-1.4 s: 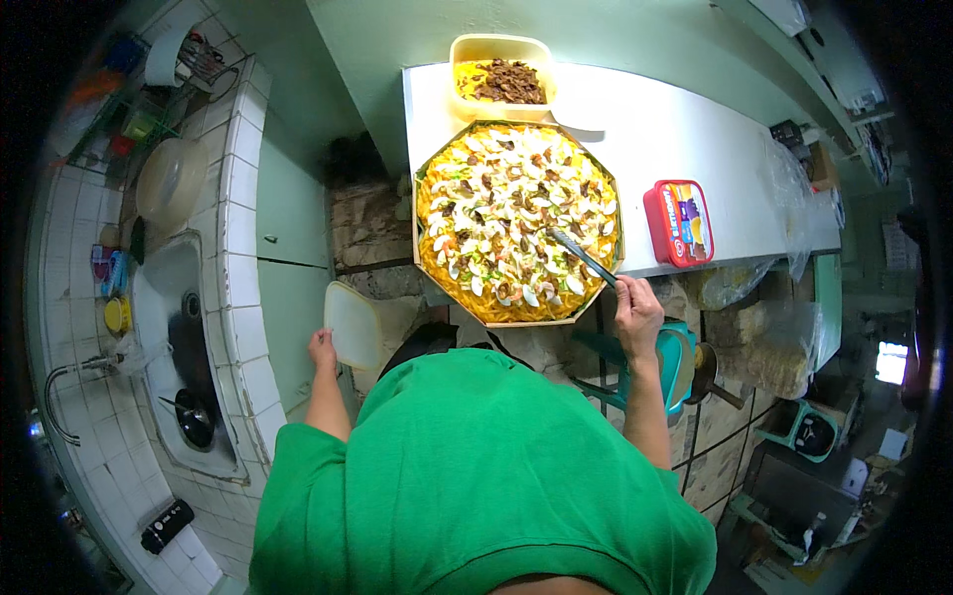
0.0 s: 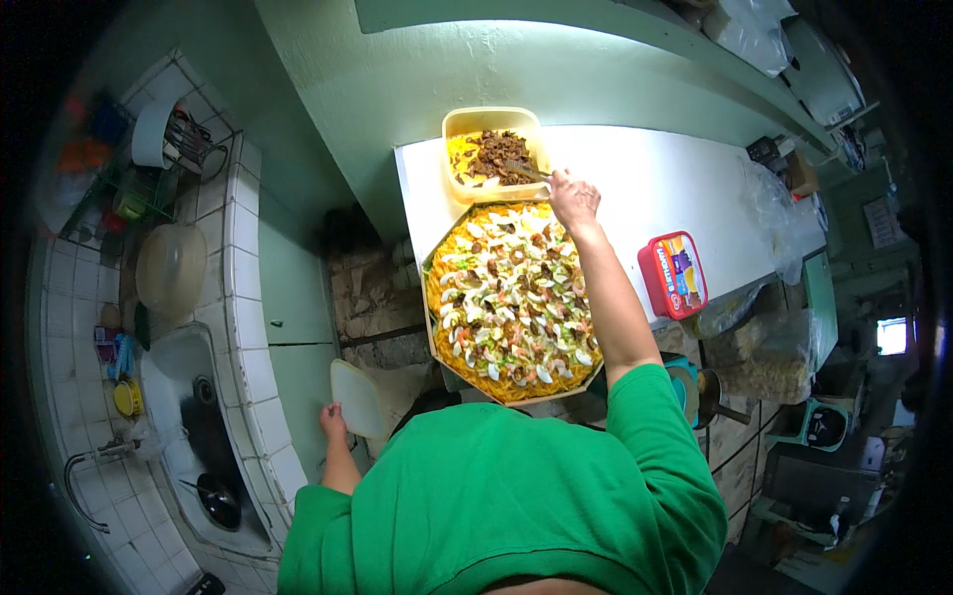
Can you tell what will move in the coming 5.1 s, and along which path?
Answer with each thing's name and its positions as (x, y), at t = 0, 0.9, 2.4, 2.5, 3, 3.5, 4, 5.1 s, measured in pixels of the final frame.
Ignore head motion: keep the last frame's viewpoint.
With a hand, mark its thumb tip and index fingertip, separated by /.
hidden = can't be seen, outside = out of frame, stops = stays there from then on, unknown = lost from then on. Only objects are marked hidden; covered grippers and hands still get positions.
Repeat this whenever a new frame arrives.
metal tongs: (530, 173) (593, 254) hidden (494, 132) (633, 212) (622, 256) (661, 299) (607, 197)
translucent white plastic lid: (359, 399) (356, 379) (349, 397) (351, 397) (349, 378) (330, 309) (505, 154) (522, 143)
left hand: (338, 402)/(337, 406) (333, 380)/(333, 382) (331, 403)/(332, 405) (332, 402)/(333, 405) (326, 386)/(323, 390) (321, 342)/(314, 339) (462, 207)/(463, 198) (565, 178)/(574, 163)
right hand: (550, 180)/(555, 183) (626, 268)/(622, 275) (508, 138)/(512, 141) (513, 133)/(519, 137) (657, 224)/(657, 229) (639, 264)/(636, 267) (675, 319)/(667, 320) (608, 230)/(611, 215)

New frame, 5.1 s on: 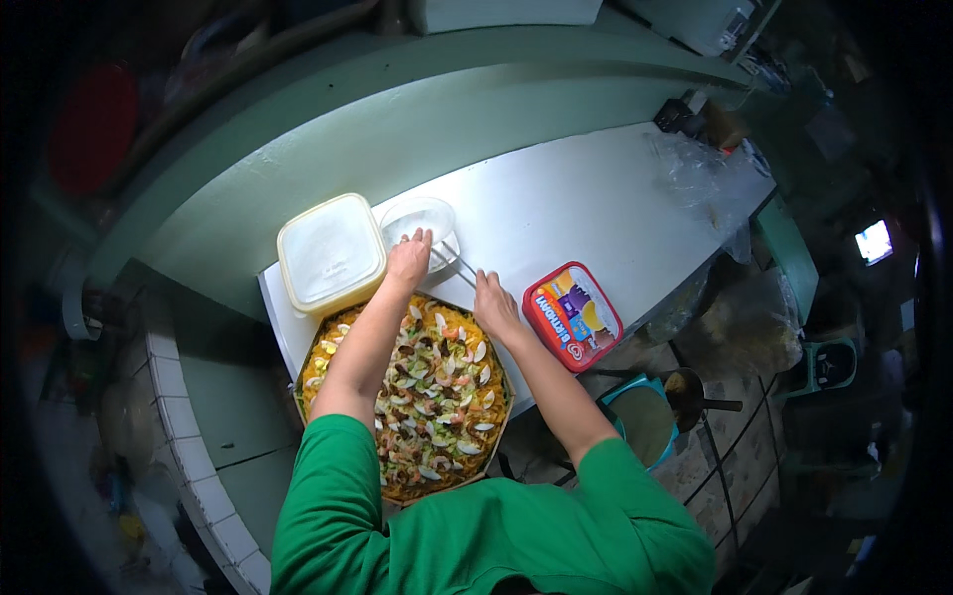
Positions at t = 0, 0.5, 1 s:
left hand: (421, 250)/(428, 229) (287, 407)/(293, 408) (304, 388)/(314, 398)
right hand: (479, 293)/(481, 273) (499, 330)/(495, 343) (515, 338)/(498, 345)

